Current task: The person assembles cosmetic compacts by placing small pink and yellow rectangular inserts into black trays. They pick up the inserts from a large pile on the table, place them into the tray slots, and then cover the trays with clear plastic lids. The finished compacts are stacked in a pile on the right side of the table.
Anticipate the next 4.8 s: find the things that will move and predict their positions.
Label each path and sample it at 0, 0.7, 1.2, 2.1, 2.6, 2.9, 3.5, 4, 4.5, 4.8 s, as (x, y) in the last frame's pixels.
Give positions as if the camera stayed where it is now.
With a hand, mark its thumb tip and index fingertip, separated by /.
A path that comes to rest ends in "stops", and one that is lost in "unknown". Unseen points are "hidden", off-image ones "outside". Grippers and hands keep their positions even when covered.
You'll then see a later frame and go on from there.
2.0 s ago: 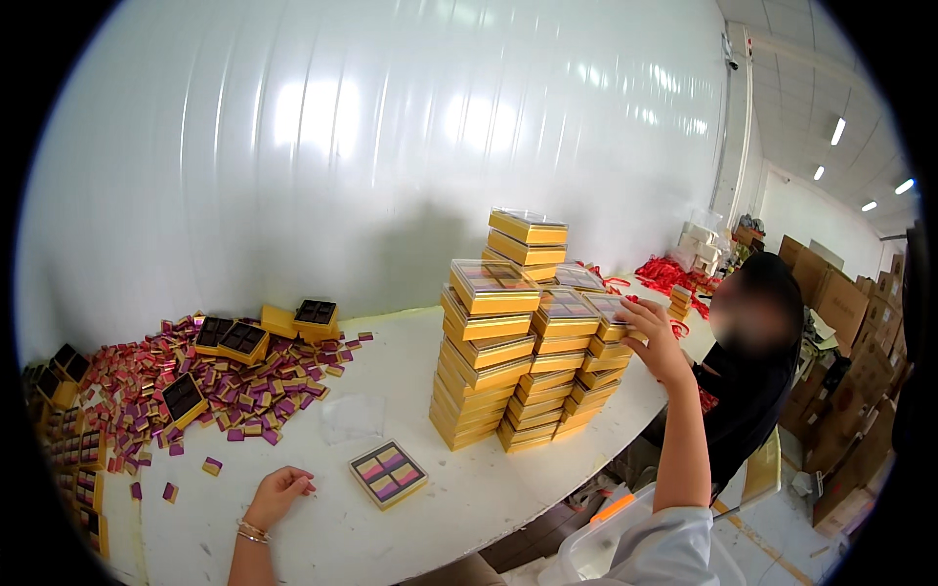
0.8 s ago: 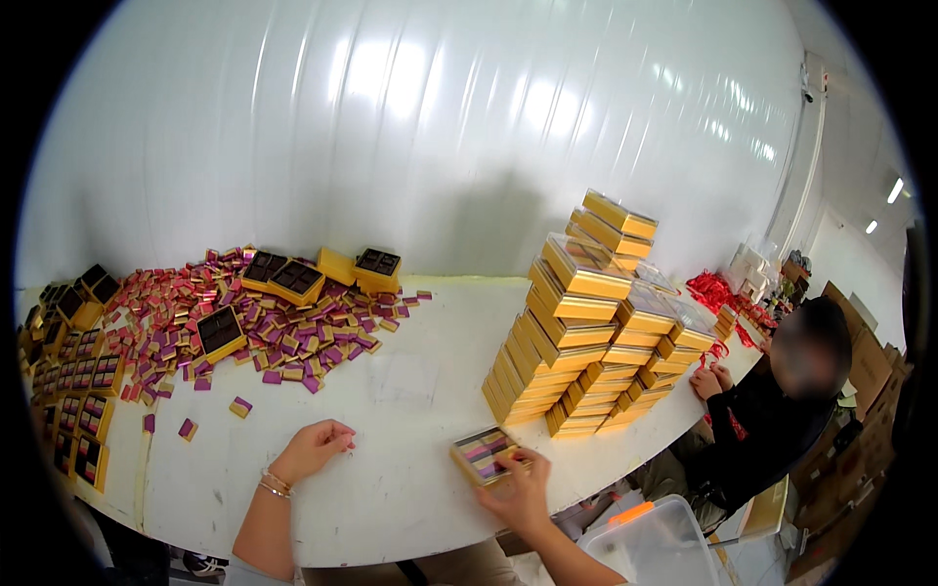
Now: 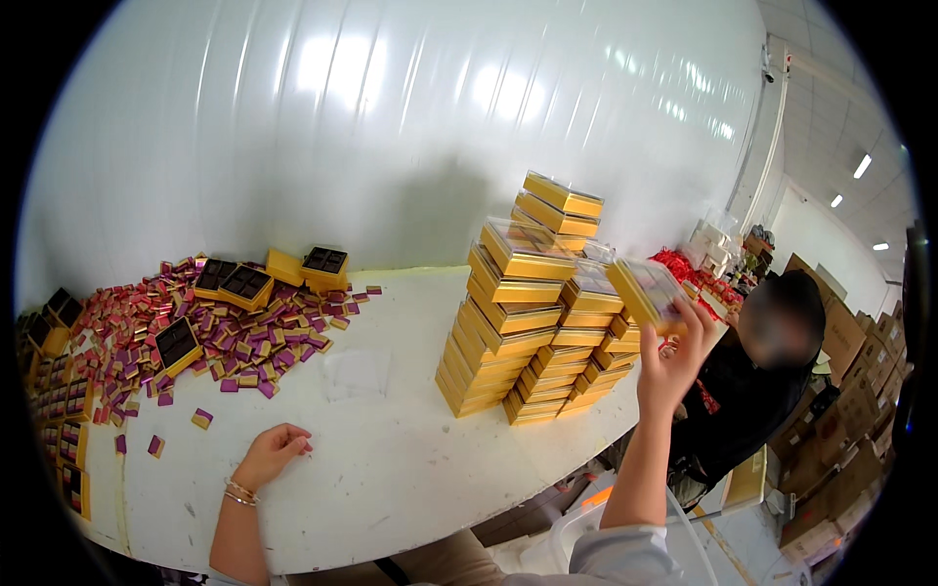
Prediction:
gold compact with clear lid: (649, 294) (613, 275) stops
black and gold compact tray: (177, 346) (177, 346) (177, 346) (177, 346) (177, 346) (178, 345) (291, 406) (313, 474) stops
purple and gold insert: (201, 419) (201, 419) (201, 419) (201, 419) (201, 419) (201, 419) (237, 421) (273, 421) (290, 465) (307, 490)
left hand: (304, 440)/(309, 439) (311, 440)/(316, 438) (313, 441)/(317, 436) (279, 411)/(272, 399) (284, 420)/(281, 422) (278, 422)/(273, 421) (227, 418)/(209, 409) (272, 435)/(264, 405) (288, 474)/(294, 446) (302, 501)/(309, 467)
right hand: (638, 329)/(670, 305) (437, 385)/(451, 340) (354, 404)/(357, 344) (346, 396)/(353, 356) (214, 367)/(204, 356) (201, 353)/(195, 348) (326, 426)/(323, 415) (293, 405)/(302, 392) (287, 395)/(293, 375) (273, 393)/(282, 371)

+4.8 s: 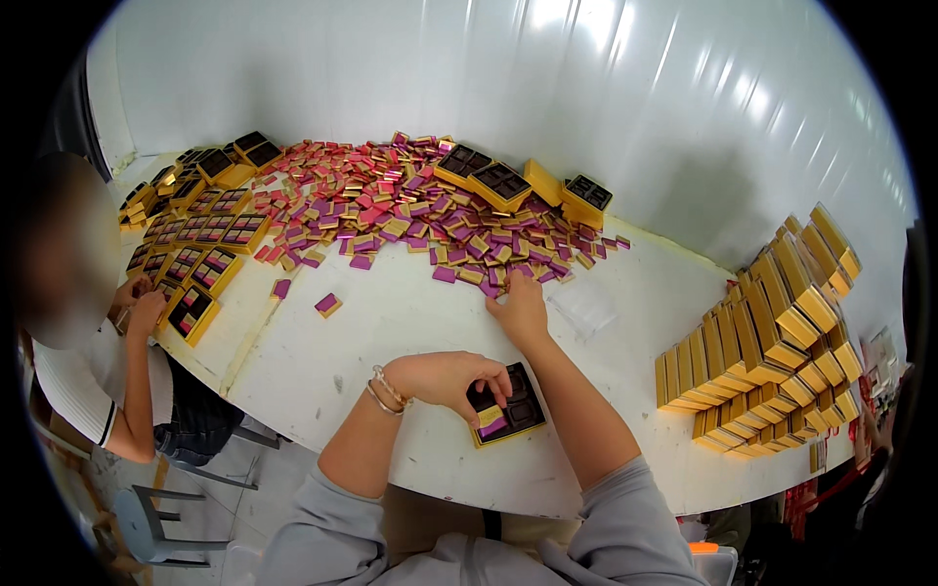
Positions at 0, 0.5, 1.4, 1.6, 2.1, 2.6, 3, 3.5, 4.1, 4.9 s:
purple and gold insert: (491, 290) (508, 305) (511, 370) (521, 383) stops
pink and gold insert: hidden hidden hidden hidden hidden hidden hidden (361, 197) (535, 351) (526, 409)
left hand: (477, 428)/(505, 397) (497, 465)/(506, 412) (486, 446)/(504, 406) (473, 437)/(491, 398) (478, 424)/(488, 386) (377, 246)/(371, 231) (382, 220)/(369, 205) (366, 213)/(365, 212) (520, 353)/(525, 344) (499, 355)/(498, 339)
right hand: (489, 302)/(509, 284) (508, 310)/(515, 307) (515, 370)/(510, 357) (533, 388)/(530, 378) (534, 407)/(528, 385) (542, 385)/(544, 363) (543, 386)/(548, 362) (543, 382)/(550, 358) (544, 361)/(549, 345) (529, 428)/(530, 399)

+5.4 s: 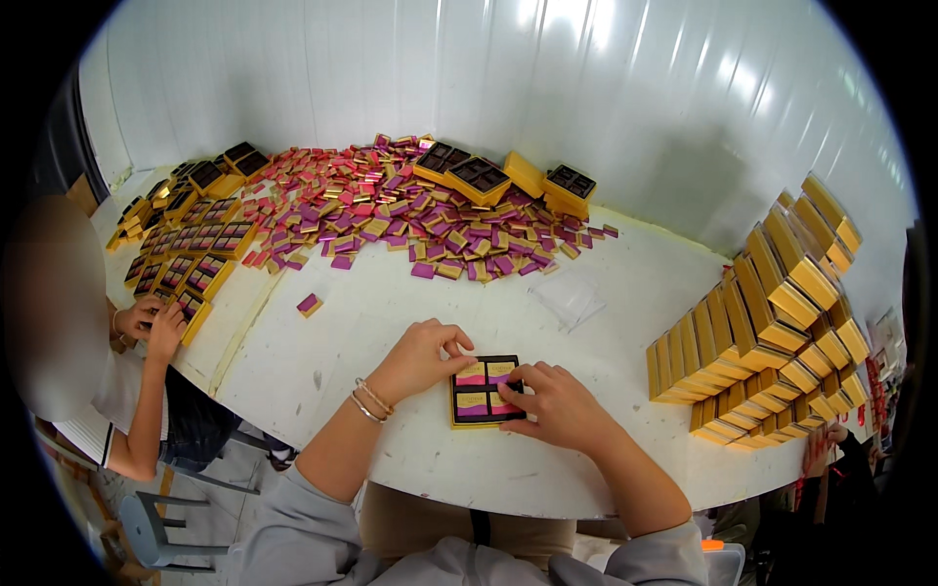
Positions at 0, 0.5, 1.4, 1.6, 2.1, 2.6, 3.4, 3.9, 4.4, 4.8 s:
black and gold compact tray: (487, 391) (488, 390) (488, 386) (488, 387) (490, 385) (533, 389) (873, 362) hidden hidden hidden
clear plastic lid: (566, 302) (566, 302) (554, 305) (490, 382) (491, 383) (542, 383) (878, 353) hidden hidden hidden
left hand: (469, 364)/(467, 355) (477, 384)/(482, 363) (464, 430)/(461, 336) (462, 426)/(452, 327) (464, 428)/(463, 339) (458, 403)/(458, 335) (447, 382)/(451, 356) (452, 362)/(448, 339) (461, 316)/(464, 297) (444, 306)/(446, 289)
right hand: (506, 428)/(506, 393) (509, 419)/(508, 387) (540, 341)/(555, 293) (504, 425)/(493, 366) (498, 421)/(488, 375) (560, 435)/(561, 398) (865, 395)/(882, 360) (670, 376)/(682, 351) (484, 232)/(488, 204) (477, 213)/(475, 197)

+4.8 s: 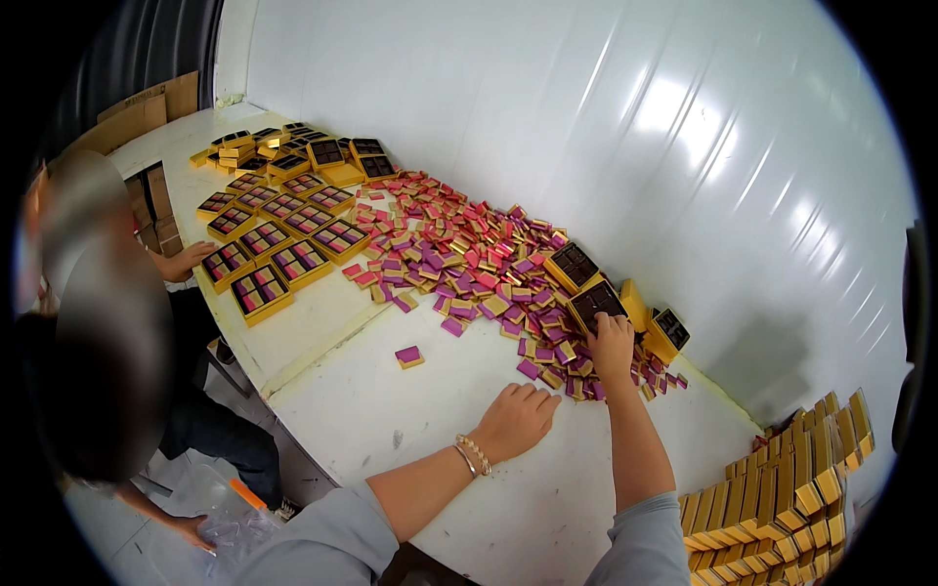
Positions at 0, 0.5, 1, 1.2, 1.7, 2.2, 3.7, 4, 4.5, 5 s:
black and gold compact tray: (596, 308) (598, 379) (528, 510) (528, 510) (528, 510) (525, 511) (539, 515) stops
purple and gold insert: (409, 356) (409, 356) (470, 372) (596, 451) stops
purple and gold insert: hidden hidden (557, 380) (557, 380) (557, 382) (592, 494) (587, 513) (579, 515) (578, 509) (574, 504)
left hand: (547, 415)/(555, 401) (480, 370)/(478, 351) (464, 376)/(464, 357) (502, 400)/(505, 378) (523, 422)/(524, 401) (543, 492)/(548, 480) (552, 493)/(551, 485) stops
right hand: (594, 331)/(599, 317) (602, 416)/(608, 396) (559, 478)/(568, 465) (567, 396)/(575, 380) (553, 390)/(561, 382) (592, 494)/(595, 484) (588, 513)/(595, 510) (582, 518)/(587, 516) (572, 529)/(571, 516) (582, 474)/(587, 458)

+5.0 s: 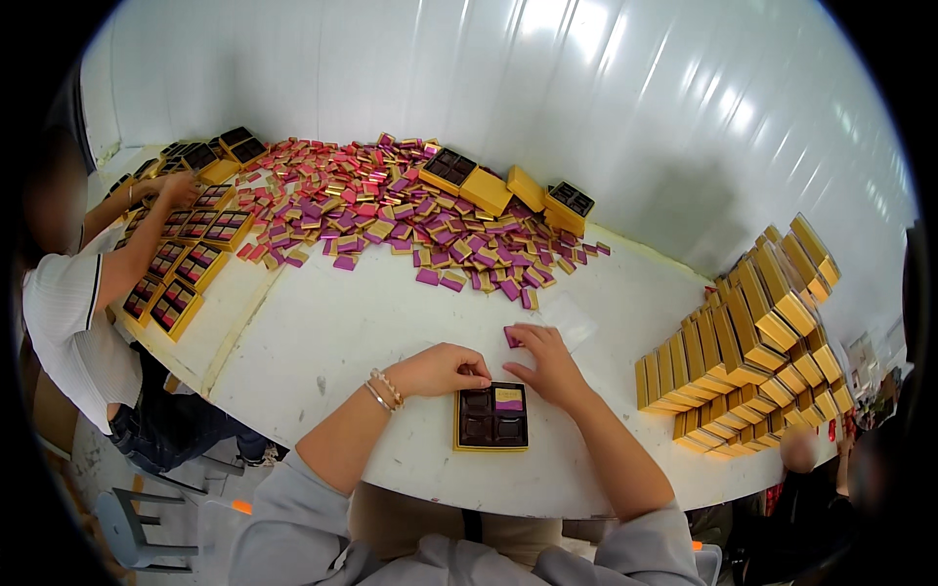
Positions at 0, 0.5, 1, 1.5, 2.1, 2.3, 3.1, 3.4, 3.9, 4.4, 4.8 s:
purple and gold insert: (514, 337) (513, 365) (478, 428) (475, 435) (473, 429) (468, 426) (468, 422) (468, 426) (468, 424) (476, 417) (476, 417)
pink and gold insert: hidden hidden hidden hidden hidden hidden hidden hidden hidden (458, 340) (513, 390)
left hand: (486, 385)/(484, 384) (490, 385)/(486, 380) (487, 383)/(486, 379) (490, 384)/(488, 380) (479, 354)/(477, 354) (414, 280)/(412, 273) (269, 276)/(263, 268) (267, 289)/(264, 281) (261, 294)/(258, 285) (448, 354)/(443, 340) (502, 391)/(504, 377)
right hand: (513, 363)/(512, 346) (521, 367)/(519, 348) (484, 422)/(492, 417) (472, 444)/(481, 420) (459, 449)/(465, 417) (402, 441)/(408, 408) (403, 441)/(408, 407) (399, 443)/(403, 410) (469, 446)/(474, 412) (512, 411)/(512, 377) (519, 404)/(521, 383)

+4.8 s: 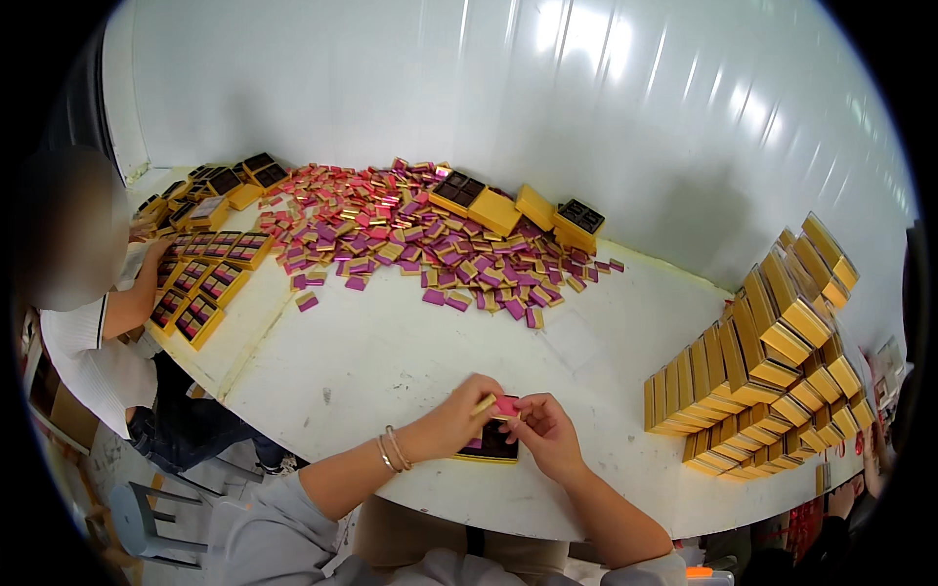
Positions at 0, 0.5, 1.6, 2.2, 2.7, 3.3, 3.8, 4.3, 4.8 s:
black and gold compact tray: (488, 435) (488, 435) (482, 425) (485, 422) (483, 421) (485, 423) (487, 420) stops
clear plastic lid: (573, 352) (573, 352) (573, 352) (573, 352) (573, 352) (573, 352) (569, 343) (501, 411) (482, 413)
pink and gold insert: (506, 407) (500, 430) (498, 440) (497, 434) stops
pink and gold insert: (484, 404) (445, 368) (457, 364) (474, 400) (473, 399) hidden hidden (475, 396) (475, 396)
left hand: (494, 407)/(496, 394) (441, 352)/(458, 354) (449, 350)/(462, 347) (473, 397)/(477, 389) (467, 408)/(478, 393) (482, 448)/(495, 389) (484, 459)/(510, 405) (457, 456)/(474, 362) (450, 454)/(467, 354)
right hand: (511, 421)/(514, 401) (512, 431)/(514, 425) (503, 451)/(501, 436) (505, 435)/(496, 416) (505, 433)/(497, 418) (503, 431)/(499, 407) (553, 367)/(585, 324) (510, 437)/(514, 373) (486, 456)/(481, 395)

